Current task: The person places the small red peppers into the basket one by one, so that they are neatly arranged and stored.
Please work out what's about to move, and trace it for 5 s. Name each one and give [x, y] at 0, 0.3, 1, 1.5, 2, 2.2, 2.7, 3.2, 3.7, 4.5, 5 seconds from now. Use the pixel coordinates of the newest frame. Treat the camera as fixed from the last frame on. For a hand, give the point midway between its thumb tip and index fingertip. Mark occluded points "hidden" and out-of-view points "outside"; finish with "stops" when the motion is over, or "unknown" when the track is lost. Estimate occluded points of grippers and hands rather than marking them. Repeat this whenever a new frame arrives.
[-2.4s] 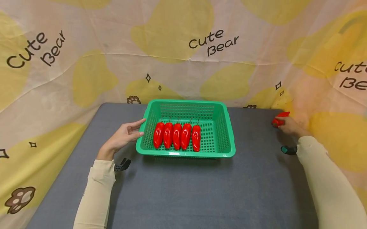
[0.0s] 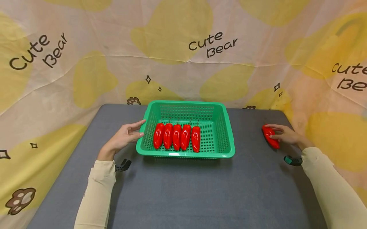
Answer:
small red pepper: [271, 137] [270, 136] [269, 132] [264, 128] [256, 123] [251, 121] [239, 120] [227, 123] [218, 124] [206, 130] [203, 136]
right hand: [266, 132] [265, 132] [265, 128] [261, 123] [253, 117] [249, 115] [236, 114] [225, 116] [217, 117] [203, 124] [200, 131]

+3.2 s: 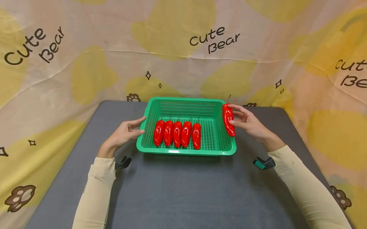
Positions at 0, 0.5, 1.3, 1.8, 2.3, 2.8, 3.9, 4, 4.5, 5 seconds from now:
small red pepper: [229, 120] [219, 121] [207, 127] [204, 134] [204, 136] stops
right hand: [227, 114] [218, 114] [204, 121] [200, 128] [199, 131] [198, 131] [198, 129] [198, 129] [198, 127] [200, 123]

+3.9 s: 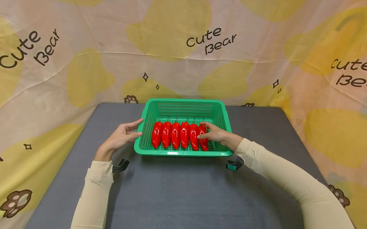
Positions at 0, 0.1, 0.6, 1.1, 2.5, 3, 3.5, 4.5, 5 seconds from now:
right hand: [196, 130] [196, 130] [196, 128] [198, 124] [207, 109] [209, 108] stops

